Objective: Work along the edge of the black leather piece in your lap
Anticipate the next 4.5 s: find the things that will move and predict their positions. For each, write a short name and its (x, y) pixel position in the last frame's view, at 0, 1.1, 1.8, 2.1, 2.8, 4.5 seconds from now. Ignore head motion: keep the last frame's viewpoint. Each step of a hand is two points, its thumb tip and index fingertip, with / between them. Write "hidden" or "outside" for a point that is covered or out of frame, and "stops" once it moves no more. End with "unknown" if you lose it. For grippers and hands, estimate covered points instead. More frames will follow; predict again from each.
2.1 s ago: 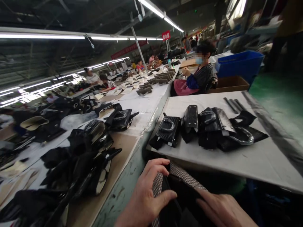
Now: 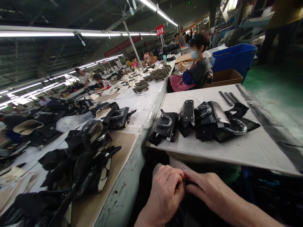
black leather piece: (189, 205) (180, 215) (172, 216) (171, 215) (177, 221) (177, 217)
left hand: (180, 180)/(182, 187) (164, 199)/(165, 186) (161, 195)/(159, 187) (160, 195)/(162, 188) (164, 199)/(170, 198) (166, 211)/(170, 216)
right hand: (187, 188)/(183, 185) (188, 194)/(180, 192) (170, 189)/(171, 196) (169, 189)/(170, 195) (173, 186)/(172, 193) (172, 204)/(166, 202)

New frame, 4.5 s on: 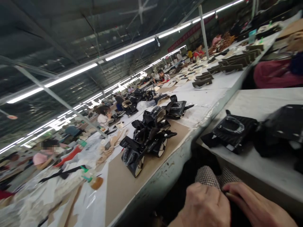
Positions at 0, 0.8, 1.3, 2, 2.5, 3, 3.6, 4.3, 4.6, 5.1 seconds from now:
black leather piece: (236, 214) (229, 205) (236, 206) (231, 204) (230, 203) (235, 201) (239, 202) (235, 199) (235, 200) (234, 203)
left hand: (221, 201)/(226, 208) (221, 185)/(218, 183) (219, 183)/(217, 187) (219, 182)/(220, 182) (223, 183)/(232, 184) (228, 183)/(232, 186) (228, 181)/(231, 185) (225, 180)/(229, 184) (225, 178)/(230, 184) (223, 181)/(224, 180)
right hand: (233, 201)/(224, 195) (226, 182)/(220, 185) (252, 182)/(253, 181) (239, 189)/(234, 187) (237, 185)/(230, 185) (243, 187)/(240, 189) (245, 187)/(241, 190) (242, 184)/(236, 186) (241, 187)/(238, 189) (240, 187)/(243, 193)

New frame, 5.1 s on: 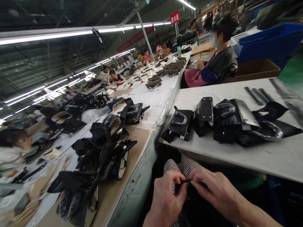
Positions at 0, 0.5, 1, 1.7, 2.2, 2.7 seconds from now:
black leather piece: (193, 205) (188, 201) (192, 202) (198, 207) (204, 211) (196, 205)
left hand: (182, 184)/(183, 185) (178, 185)/(183, 184) (185, 186)/(184, 186) (196, 187)/(200, 181) (199, 184)/(203, 188) (179, 187)/(183, 179)
right hand: (194, 183)/(197, 188) (193, 180)/(192, 185) (193, 179)/(192, 177) (203, 187)/(197, 188) (206, 189)/(209, 201) unknown

